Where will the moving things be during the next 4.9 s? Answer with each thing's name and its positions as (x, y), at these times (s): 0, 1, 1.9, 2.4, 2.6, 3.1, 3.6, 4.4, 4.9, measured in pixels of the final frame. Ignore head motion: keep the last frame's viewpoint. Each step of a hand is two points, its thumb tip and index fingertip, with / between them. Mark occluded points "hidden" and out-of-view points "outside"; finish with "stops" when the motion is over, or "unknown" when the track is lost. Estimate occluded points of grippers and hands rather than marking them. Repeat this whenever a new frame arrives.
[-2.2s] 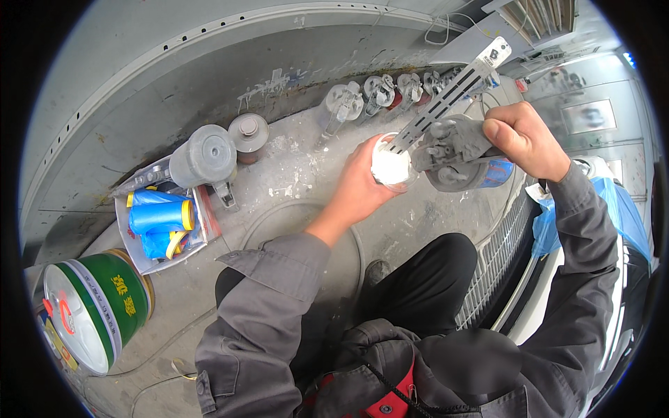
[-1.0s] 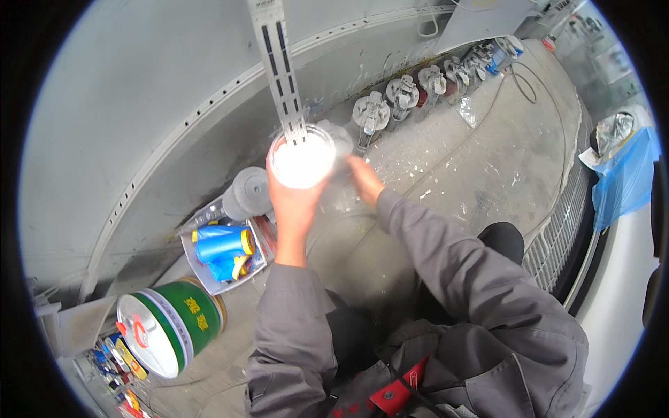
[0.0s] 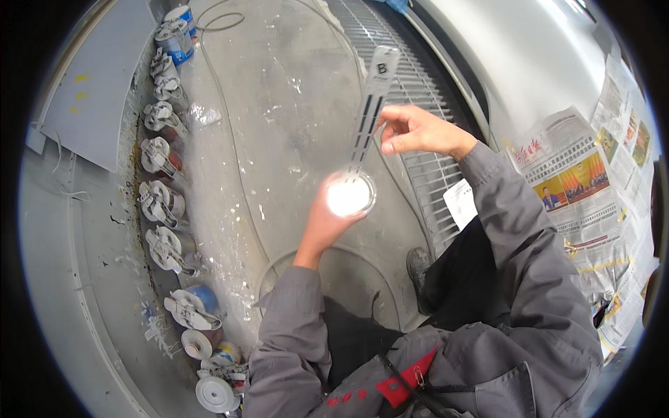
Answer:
clear plastic cup of white paint: (350, 195) (332, 208) (328, 196) (315, 203) (316, 203) (317, 199) (319, 195) (327, 193) (335, 188)
slotted metal mixing stick: (371, 113) (398, 135) (392, 151) (338, 156) (343, 144) (354, 136) (360, 131) (374, 128) (407, 122)
left hand: (363, 213)/(337, 174) (349, 224)/(322, 188) (351, 209)/(318, 178) (340, 214)/(308, 186) (339, 219)/(307, 188) (339, 213)/(305, 185) (341, 210)/(309, 184) (347, 203)/(313, 177) (355, 200)/(320, 174)
right hand: (383, 143)/(365, 129) (370, 167)/(359, 161) (365, 173)/(357, 169) (345, 173)/(353, 173) (346, 169)/(357, 170) (345, 164)/(359, 169) (352, 161)/(363, 168) (363, 153)/(370, 162) (379, 153)/(369, 150)

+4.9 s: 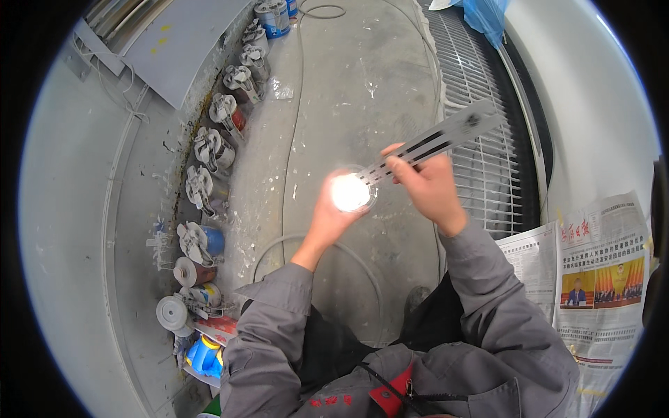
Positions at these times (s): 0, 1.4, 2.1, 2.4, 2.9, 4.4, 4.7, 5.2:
clear plastic cup of white paint: (353, 191) (350, 192) (343, 184) (347, 189) (359, 214) hidden hidden hidden
slotted metal mixing stick: (429, 144) (413, 153) (408, 159) (414, 152) (412, 187) hidden hidden hidden
left hand: (367, 209)/(345, 173) (366, 208)/(344, 173) (360, 202)/(337, 168) (363, 207)/(340, 170) (371, 232)/(354, 192) unknown
right hand: (388, 166)/(382, 161) (387, 164)/(381, 158) (382, 163)/(375, 158) (376, 172)/(370, 168) (382, 196)/(374, 188) unknown

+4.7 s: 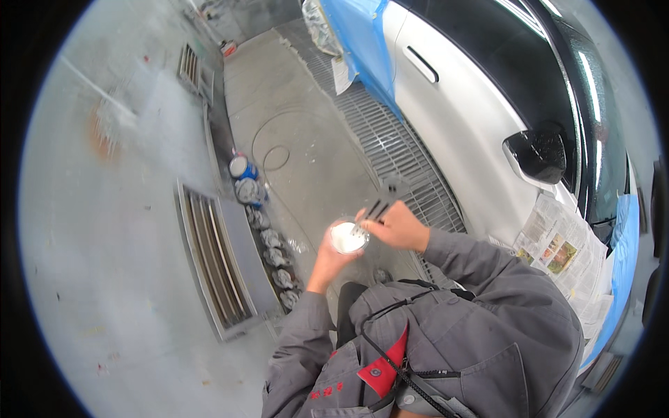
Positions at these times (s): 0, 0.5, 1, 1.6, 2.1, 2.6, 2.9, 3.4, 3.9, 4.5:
clear plastic cup of white paint: (348, 236) (321, 149) (325, 95) (348, 51) (350, 47) (348, 37) (349, 33) (349, 31) (354, 35) (355, 33)
slotted metal mixing stick: (376, 210) (347, 101) (363, 54) (390, 24) (380, 20) (349, 14) (346, 3) (341, 5) (378, 14) (369, 13)
left hand: (363, 254)/(348, 224) (329, 163)/(322, 136) (330, 105)/(327, 85) (350, 60)/(353, 45) (348, 52)/(358, 42) (341, 42)/(357, 34) (341, 38)/(360, 29) (340, 37)/(359, 28) (348, 41)/(361, 31) (352, 40)/(361, 29)
right hand: (364, 222)/(359, 216) (325, 119)/(325, 119) (338, 61)/(340, 62) (367, 26)/(366, 26) (357, 24)/(360, 24) (344, 15)/(346, 14) (341, 4)/(340, 3) (338, 6)/(337, 4) (361, 17)/(363, 18) (360, 13)/(362, 14)

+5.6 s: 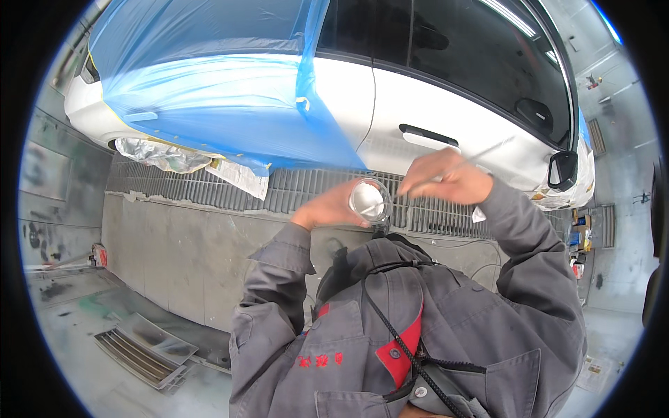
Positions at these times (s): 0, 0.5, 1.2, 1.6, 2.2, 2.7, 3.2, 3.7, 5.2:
clear plastic cup of white paint: (369, 201) (378, 221) (377, 190) (374, 184) (394, 164) (389, 149) (383, 129) (383, 126) (379, 121)
slotted metal mixing stick: (444, 173) (438, 180) (431, 167) (457, 170) (472, 139) (423, 107) (389, 70) (385, 61) (380, 52)
left hand: (369, 229)/(380, 188) (358, 244)/(394, 215) (383, 206)/(380, 177) (380, 201)/(379, 167) (400, 181)/(392, 144) (403, 163)/(388, 141) (397, 138)/(384, 121) (397, 135)/(381, 118) (393, 131)/(378, 114)
right hand: (407, 202)/(395, 196) (409, 205)/(396, 200) (416, 171)/(409, 169) (424, 178)/(415, 168) (454, 145)/(446, 137) (416, 112)/(404, 119) (385, 62)/(382, 71) (380, 50)/(380, 58) (373, 43)/(377, 52)

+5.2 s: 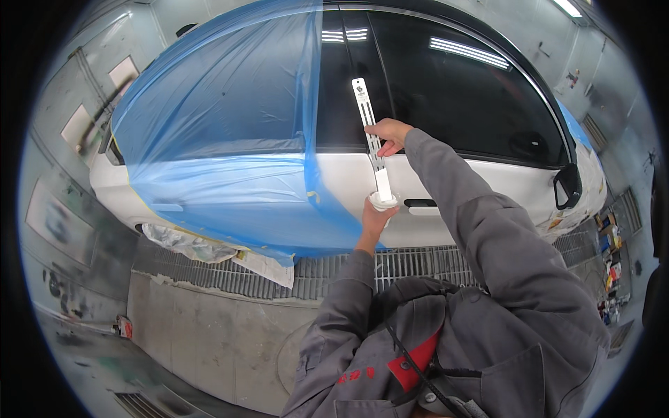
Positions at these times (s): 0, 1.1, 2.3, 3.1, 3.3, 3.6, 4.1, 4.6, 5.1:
clear plastic cup of white paint: (384, 201) (533, 339) (551, 342) (535, 359) stops
slotted metal mixing stick: (371, 136) (563, 353) (560, 357) (536, 379) stops
blue paint can with gray pouring lid: hidden (583, 382) (516, 386) (524, 364) (526, 365) (536, 366) (544, 362) stops
left hand: (398, 208)/(382, 194) (527, 350)/(540, 335) (547, 344)/(553, 344) (532, 357)/(536, 361) stops
right hand: (363, 129)/(369, 136) (563, 349)/(563, 344) (521, 382)/(516, 380) (526, 370)/(517, 372) (529, 368)/(519, 373) (540, 370)/(531, 374) (549, 363)/(541, 369) stops

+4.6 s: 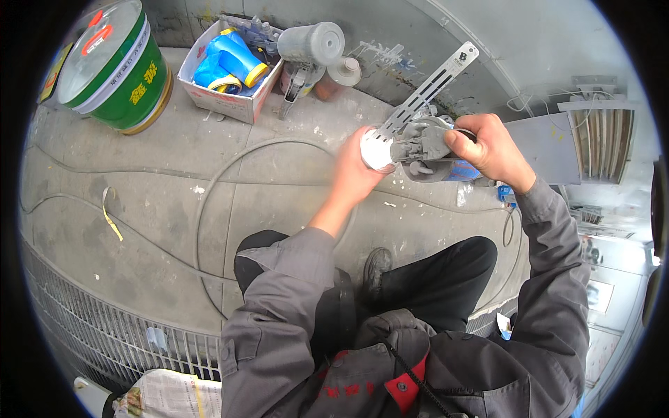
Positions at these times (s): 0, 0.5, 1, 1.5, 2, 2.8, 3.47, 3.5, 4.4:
clear plastic cup of white paint: (379, 149) (381, 149) (382, 148) (382, 149) (319, 129) (593, 249) (618, 332) (617, 333) (596, 346)
slotted metal mixing stick: (430, 90) (432, 91) (433, 90) (432, 90) (340, 43) (636, 226) hidden hidden (606, 371)
blue paint can with gray pouring lid: (439, 153) (440, 154) (440, 153) (438, 154) (395, 143) (646, 140) hidden hidden hidden
left hand: (394, 167)/(374, 129) (393, 167)/(375, 129) (392, 166)/(375, 129) (394, 168)/(376, 128) (344, 140)/(308, 107) (592, 282)/(589, 221) (615, 347)/(617, 327) (615, 346)/(615, 327) (596, 352)/(593, 347)
right hand: (444, 136)/(464, 146) (448, 137)/(466, 145) (448, 136)/(467, 144) (442, 146)/(466, 143) (424, 137)/(405, 133) (638, 237)/(635, 213) unknown

